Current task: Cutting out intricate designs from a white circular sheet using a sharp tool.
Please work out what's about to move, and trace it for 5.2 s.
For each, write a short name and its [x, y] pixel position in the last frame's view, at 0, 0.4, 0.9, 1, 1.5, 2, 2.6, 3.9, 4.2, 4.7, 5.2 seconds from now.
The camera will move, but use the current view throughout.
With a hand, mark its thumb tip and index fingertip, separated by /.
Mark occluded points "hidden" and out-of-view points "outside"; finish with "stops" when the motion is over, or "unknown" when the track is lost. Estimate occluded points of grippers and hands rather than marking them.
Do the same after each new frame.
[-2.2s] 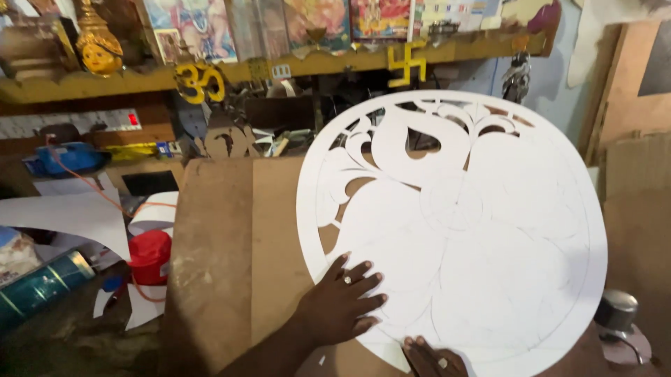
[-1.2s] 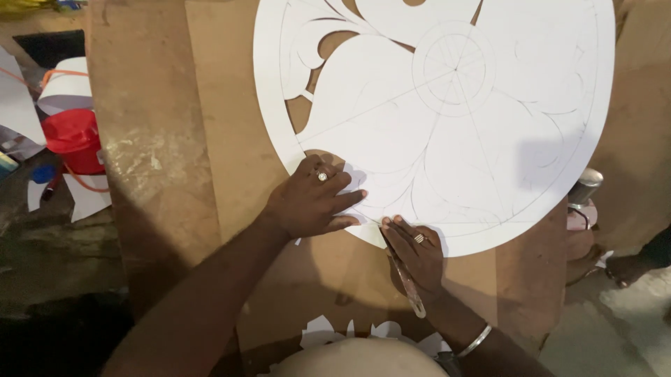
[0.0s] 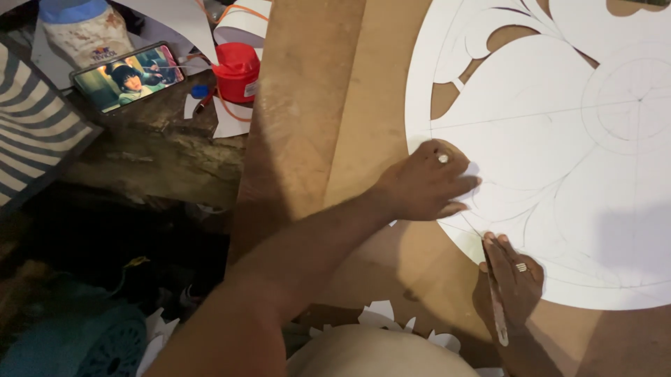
white circular sheet with cut-out design: [592, 120] [604, 149] [619, 154] [627, 156] [638, 162] [634, 160] [635, 163] [623, 164] [619, 161] [612, 164] [608, 162]
flat metal cutting knife: [495, 293] [494, 300] [550, 238] [553, 224] [544, 210] [537, 208] [532, 205] [546, 217] [554, 225] [540, 218] [536, 212]
left hand: [463, 211]/[476, 179] [480, 195]/[502, 156] [483, 187]/[507, 153] [480, 187]/[505, 153] [485, 188]/[508, 154] [483, 188]/[506, 153] [482, 186]/[508, 152] [477, 188]/[500, 154] [476, 195]/[499, 152] [477, 189]/[497, 151] [477, 188]/[496, 151]
right hand: [486, 254]/[488, 240] [483, 260]/[484, 242] [506, 221]/[494, 226] [504, 210]/[499, 209] [503, 201]/[494, 213] [498, 201]/[491, 207] [494, 201]/[488, 208] [500, 206]/[488, 214] [509, 204]/[505, 199] [500, 202]/[494, 198] [495, 200]/[487, 199]

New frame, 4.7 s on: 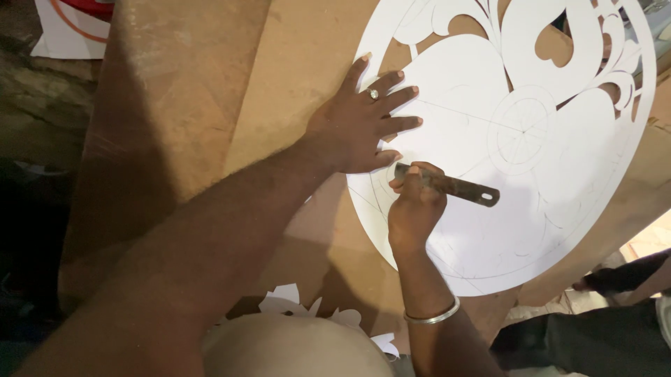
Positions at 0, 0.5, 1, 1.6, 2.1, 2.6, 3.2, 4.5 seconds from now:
white circular sheet with cut-out design: [507, 136] [505, 135] [504, 132] [505, 130] [505, 130] [502, 130] [508, 130] [526, 128]
flat metal cutting knife: [448, 184] [444, 179] [445, 168] [443, 167] [439, 171] [428, 175] [434, 181] [462, 166]
left hand: [397, 157]/[415, 119] [397, 155]/[414, 119] [395, 154]/[415, 117] [398, 152]/[415, 116] [400, 153]/[416, 116] [396, 151]/[415, 115] [400, 148]/[420, 114] [413, 145]/[436, 109]
right hand: [416, 170]/[409, 166] [412, 168]/[402, 167] [409, 162]/[400, 165] [409, 164]/[403, 163] [406, 168]/[400, 169] [402, 175]/[395, 176] [403, 187]/[399, 182] [419, 170]/[415, 166]

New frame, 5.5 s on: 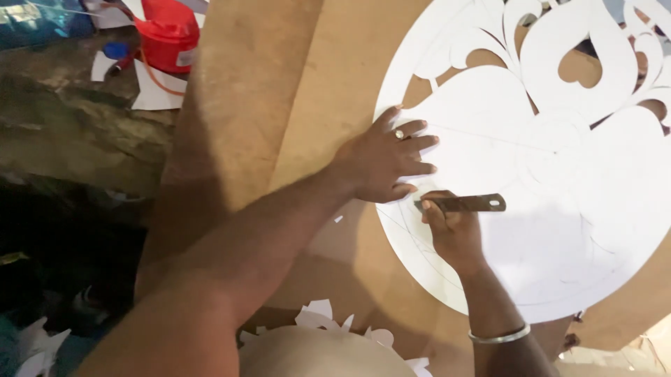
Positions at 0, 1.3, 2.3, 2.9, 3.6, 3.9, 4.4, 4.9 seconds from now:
white circular sheet with cut-out design: [540, 155] [540, 158] [537, 158] [536, 159] [546, 155] [545, 186] [525, 194] [520, 194]
flat metal cutting knife: [460, 203] [469, 217] [466, 222] [464, 220] [471, 218] [468, 228] [481, 179] [483, 173]
left hand: [409, 192]/[431, 168] [410, 188]/[416, 182] [413, 187]/[418, 174] [406, 189]/[411, 185] [395, 256]/[392, 237] [413, 203]/[420, 175] [416, 189]/[430, 164] [416, 189]/[428, 161]
right hand: [428, 202]/[424, 201] [434, 208]/[431, 205] [432, 211]/[427, 208] [432, 210]/[427, 207] [438, 207]/[436, 201] [436, 211]/[435, 203] [452, 170]/[447, 168] [453, 167]/[448, 171]

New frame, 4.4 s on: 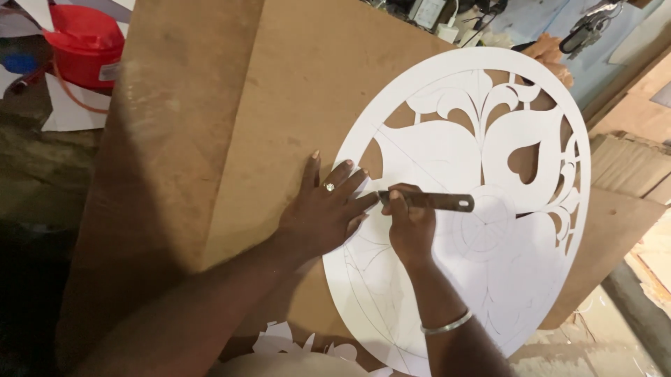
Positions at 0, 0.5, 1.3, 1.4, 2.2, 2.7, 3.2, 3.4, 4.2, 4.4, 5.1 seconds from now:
white circular sheet with cut-out design: [467, 215] [462, 216] [456, 219] [455, 220] [456, 209] [457, 215] [459, 230] [452, 221] [450, 194] [447, 148] [435, 131]
flat metal cutting knife: [425, 200] [425, 193] [426, 206] [428, 207] [449, 203] [449, 209] [453, 200] [448, 193] [412, 193] [412, 181] [420, 185]
left hand: [363, 219]/[373, 192] [362, 219]/[371, 189] [364, 208]/[367, 197] [366, 205]/[368, 201] [365, 222]/[380, 213] [370, 216]/[377, 211] [370, 194]/[372, 170] [362, 205]/[366, 184] [369, 219]/[362, 175] [367, 226]/[359, 177] [358, 219]/[354, 175]
right hand: [395, 194]/[391, 192] [397, 191]/[392, 194] [394, 202]/[391, 200] [396, 204]/[392, 200] [420, 197]/[413, 193] [419, 201]/[414, 196] [421, 185]/[418, 178] [416, 181]/[414, 173] [397, 171]/[396, 155] [395, 158]/[391, 142] [390, 183]/[384, 182]

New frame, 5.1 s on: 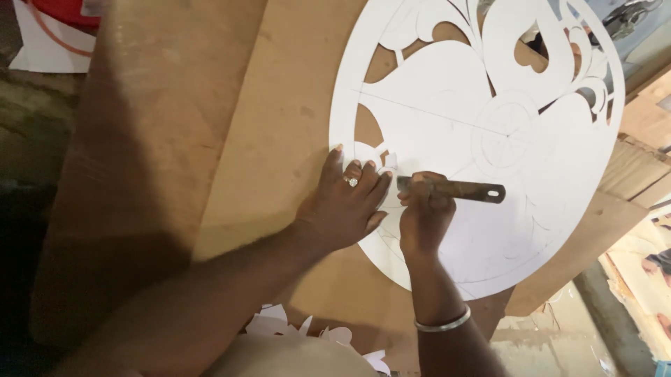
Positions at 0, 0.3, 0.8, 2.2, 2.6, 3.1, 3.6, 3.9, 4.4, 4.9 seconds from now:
white circular sheet with cut-out design: [484, 138] [484, 137] [482, 139] [474, 134] [475, 135] [475, 135] [475, 134] [473, 133] [457, 205] [454, 205]
flat metal cutting knife: [451, 188] [449, 187] [451, 183] [441, 177] [440, 177] [436, 179] [434, 179] [443, 189] [453, 179] [446, 160]
left hand: [382, 216]/[387, 171] [383, 215]/[386, 171] [385, 215]/[386, 171] [382, 217]/[380, 170] [382, 217]/[381, 171] [381, 216]/[381, 170] [382, 216]/[381, 168] [383, 219]/[381, 172] [366, 177]/[374, 124] [366, 177]/[373, 121]
right hand: [419, 182]/[412, 179] [418, 176]/[411, 176] [419, 176]/[411, 176] [410, 176]/[403, 175] [408, 176]/[402, 176] [405, 177]/[399, 181] [403, 179]/[399, 184] [407, 185]/[404, 191] [413, 175]/[410, 171] [409, 157]/[401, 159]

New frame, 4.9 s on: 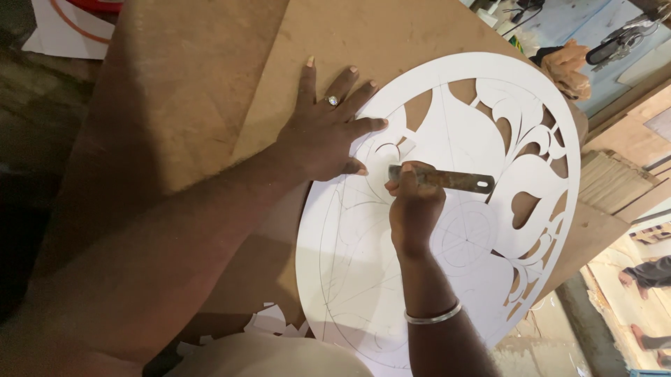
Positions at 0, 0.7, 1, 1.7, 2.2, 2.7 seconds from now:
flat metal cutting knife: [441, 179] [443, 174] [444, 165] [442, 164] stops

